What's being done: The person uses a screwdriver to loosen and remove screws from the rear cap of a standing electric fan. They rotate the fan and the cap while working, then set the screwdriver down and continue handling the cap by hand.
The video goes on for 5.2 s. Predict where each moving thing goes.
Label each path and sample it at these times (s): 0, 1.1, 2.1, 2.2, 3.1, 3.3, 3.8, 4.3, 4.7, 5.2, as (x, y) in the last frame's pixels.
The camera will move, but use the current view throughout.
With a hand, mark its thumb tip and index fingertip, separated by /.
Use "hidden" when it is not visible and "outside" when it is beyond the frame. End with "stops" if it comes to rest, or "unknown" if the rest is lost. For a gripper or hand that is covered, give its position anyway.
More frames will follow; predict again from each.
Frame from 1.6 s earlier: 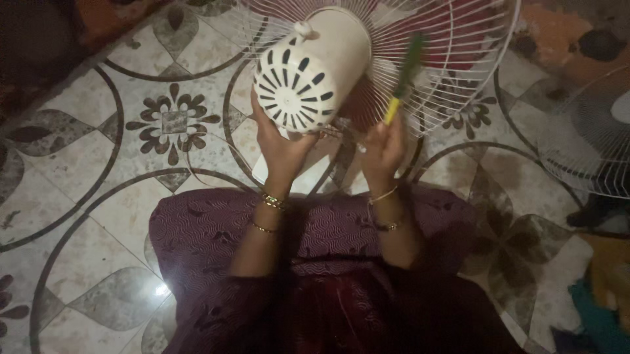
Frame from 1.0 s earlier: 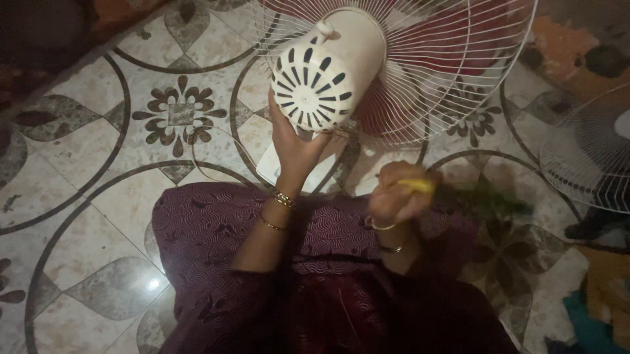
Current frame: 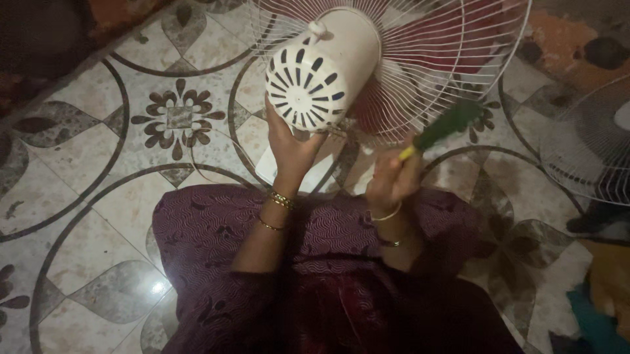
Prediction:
white fan with red blades: (334, 59) (337, 59) (352, 70) (355, 65) stops
green and yellow screwdriver: (423, 143) (434, 101) (480, 99) (513, 119) (415, 155) (396, 176) (372, 167) (387, 197) (374, 176) (366, 158)
left hand: (329, 124)/(269, 89) (316, 127)/(281, 99) (369, 148)/(333, 136) (376, 145)/(346, 132) (326, 130)/(332, 130) (324, 127)/(324, 115) (335, 119)/(328, 98) (337, 115)/(330, 92) (326, 122)/(328, 108) (343, 125)/(357, 127)
right hand: (395, 156)/(398, 131) (402, 135)/(429, 113) (426, 128)/(430, 117) (452, 138)/(448, 123) (367, 157)/(362, 149) (376, 151)/(378, 141) (353, 135)/(357, 126) (359, 142)/(362, 134) (354, 141)/(357, 133) (357, 170)/(381, 152)

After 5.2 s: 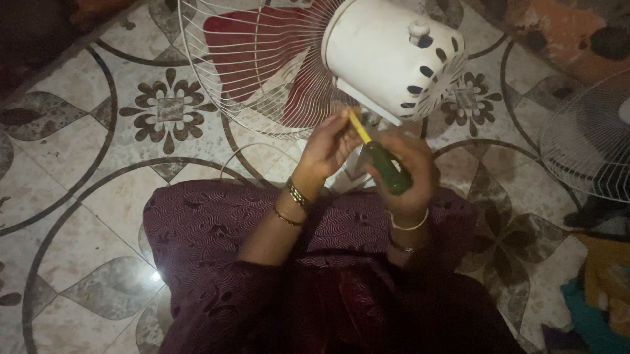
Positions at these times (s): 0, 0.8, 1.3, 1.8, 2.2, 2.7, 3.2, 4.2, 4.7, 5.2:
white fan with red blades: (366, 51) (366, 51) (366, 51) (364, 45) (369, 45) (371, 35) (380, 26) (370, 27) (375, 27) (352, 48)
green and yellow screwdriver: (372, 148) (386, 142) (385, 133) (394, 150) (390, 142) (375, 131) (413, 110) (420, 133) (383, 135) hidden
left hand: (343, 113)/(358, 115) (339, 105)/(318, 70) (282, 96)/(232, 82) (295, 98)/(282, 80) (304, 105)/(292, 89) (325, 113)/(314, 98) (330, 120)/(319, 101) (328, 119)/(313, 96) (329, 123)/(315, 101) (351, 128)/(327, 101)
right hand: (362, 160)/(388, 140) (392, 151)/(440, 164) (386, 140)/(426, 154) (394, 157)/(439, 178) (386, 157)/(426, 172) (370, 135)/(388, 121) (420, 113)/(471, 123) (437, 103)/(455, 96) (384, 99)/(388, 100) (352, 131)/(358, 114)

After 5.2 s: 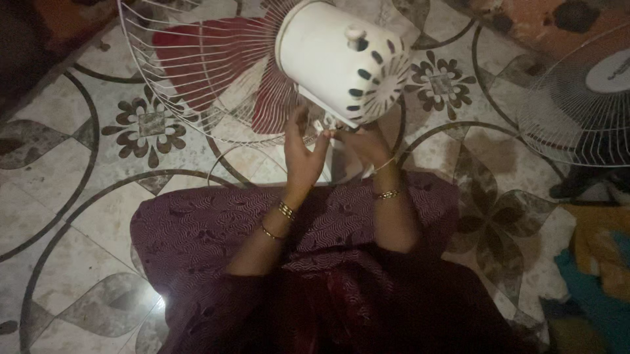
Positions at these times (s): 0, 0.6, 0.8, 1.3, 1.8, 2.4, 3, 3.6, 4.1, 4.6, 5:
left hand: (329, 132)/(304, 107) (316, 118)/(311, 97) (297, 97)/(314, 89) (297, 90)/(321, 78) (300, 92)/(324, 83) (297, 86)/(321, 78) (305, 93)/(319, 86) (338, 127)/(305, 94) (346, 130)/(308, 93) (345, 128)/(308, 95) (321, 122)/(292, 90)
right hand: (333, 134)/(339, 116) (332, 139)/(421, 88) (345, 123)/(435, 90) (336, 135)/(405, 91) (339, 119)/(402, 102) (333, 118)/(392, 103) (340, 127)/(408, 87) (351, 128)/(425, 81) (344, 130)/(424, 90) (342, 126)/(416, 81) (333, 117)/(409, 91)

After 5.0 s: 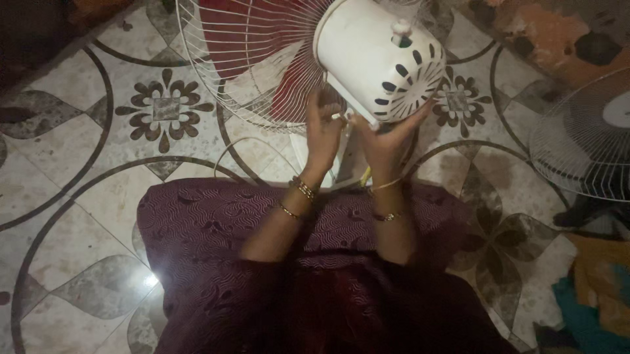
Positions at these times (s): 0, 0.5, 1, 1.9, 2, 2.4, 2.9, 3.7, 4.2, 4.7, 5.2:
white fan with red blades: (359, 49) (353, 44) (358, 44) (360, 37) (361, 37) (359, 31) (356, 33) (321, 60) (354, 58) (347, 53) (336, 53)
green and yellow screwdriver: (368, 171) (368, 171) (368, 171) (368, 171) (368, 171) (387, 167) (403, 163) (455, 134) (441, 140) (508, 121) (501, 136)
left hand: (341, 119)/(316, 85) (341, 107)/(319, 66) (341, 95)/(323, 67) (340, 92)/(327, 61) (343, 96)/(330, 62) (355, 115)/(330, 76) (367, 130)/(347, 117) (298, 153)/(287, 154) (366, 133)/(319, 72) (345, 123)/(296, 54) (342, 120)/(299, 48)
right hand: (356, 114)/(433, 95) (349, 106)/(404, 92) (349, 102)/(415, 94) (354, 99)/(412, 87) (358, 99)/(411, 86) (358, 104)/(395, 84) (362, 122)/(361, 123) (470, 163)/(449, 168) (446, 188)/(428, 175) (452, 125)/(435, 130) (480, 101)/(464, 115)

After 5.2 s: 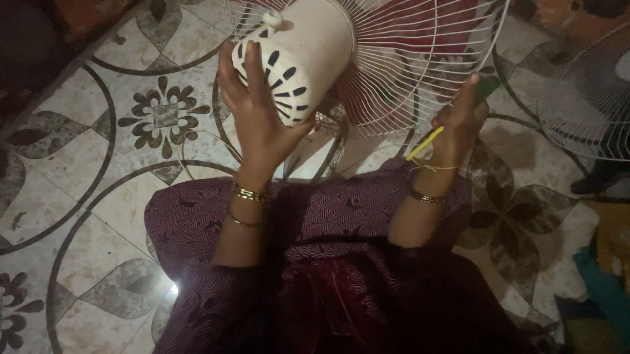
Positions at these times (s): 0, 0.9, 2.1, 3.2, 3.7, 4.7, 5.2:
white fan with red blades: (305, 44) (315, 41) (318, 31) (313, 35) (337, 41) stops
green and yellow screwdriver: (445, 125) (456, 124) (444, 124) (359, 127) (368, 141) (350, 132) (355, 132)
left hand: (318, 114)/(250, 47) (317, 104)/(307, 90) (323, 89)/(302, 78) (318, 102)/(291, 79) (326, 125)/(283, 81) (326, 122)/(306, 67) (325, 125)/(309, 69)
right hand: (474, 76)/(460, 93) (486, 82)/(482, 88) (471, 70)/(455, 88) (343, 103)/(365, 79) (371, 107)/(383, 93) (366, 112)/(358, 90) (360, 114)/(362, 91)

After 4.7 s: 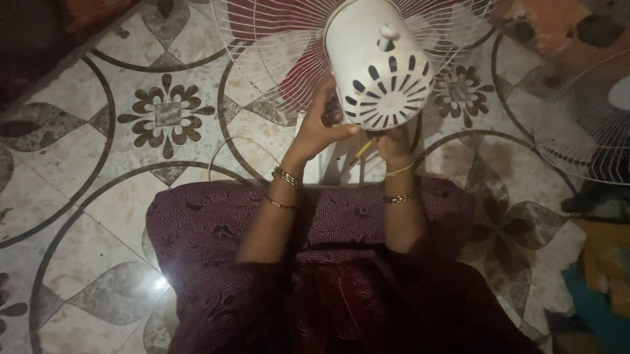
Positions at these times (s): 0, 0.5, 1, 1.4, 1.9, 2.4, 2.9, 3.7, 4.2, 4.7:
white fan with red blades: (370, 49) (369, 54) (370, 47) (362, 50) (366, 52) (379, 47) (388, 51) (371, 55) (357, 43) (343, 51)
green and yellow screwdriver: (373, 141) (377, 141) (381, 143) (371, 144) (366, 153) (380, 155) (385, 154) (376, 151) (366, 156) (391, 153)
left hand: (357, 130)/(337, 74) (354, 132)/(339, 76) (351, 125)/(337, 86) (344, 120)/(334, 91) (356, 127)/(331, 78) (361, 130)/(334, 79) (360, 136)/(340, 81) (353, 132)/(333, 83) (321, 125)/(322, 95) (356, 140)/(307, 105)
right hand: (388, 122)/(378, 100) (382, 123)/(382, 102) (380, 114)/(379, 109) (383, 119)/(361, 122) (401, 121)/(368, 110) (409, 113)/(376, 120) (407, 116)/(384, 122) (384, 120)/(367, 118) (362, 130)/(354, 106) (334, 133)/(341, 103)

